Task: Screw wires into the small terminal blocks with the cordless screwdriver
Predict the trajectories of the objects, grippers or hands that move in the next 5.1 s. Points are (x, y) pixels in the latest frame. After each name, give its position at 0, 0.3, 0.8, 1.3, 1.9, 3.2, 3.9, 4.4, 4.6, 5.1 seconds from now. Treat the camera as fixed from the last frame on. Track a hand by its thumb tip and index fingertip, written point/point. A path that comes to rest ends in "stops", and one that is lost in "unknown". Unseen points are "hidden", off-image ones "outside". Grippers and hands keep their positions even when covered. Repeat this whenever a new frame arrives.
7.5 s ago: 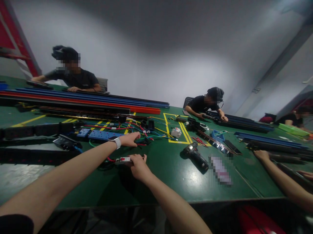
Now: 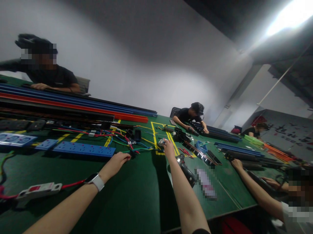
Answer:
black cordless screwdriver: (186, 170) (186, 170) (186, 170) (186, 170) (186, 170) (160, 175) (142, 183) (139, 185) (138, 184) (137, 185)
small white terminal block: (163, 142) (149, 149) (138, 154) (134, 156) (137, 158) stops
right hand: (164, 144)/(163, 140) (153, 152)/(151, 146) (142, 154)/(140, 148) (138, 156)/(135, 149) (143, 168)/(147, 149) (151, 182)/(153, 174) (133, 195)/(134, 188) (131, 199)/(131, 192) (131, 199)/(130, 194) (131, 199)/(129, 194)

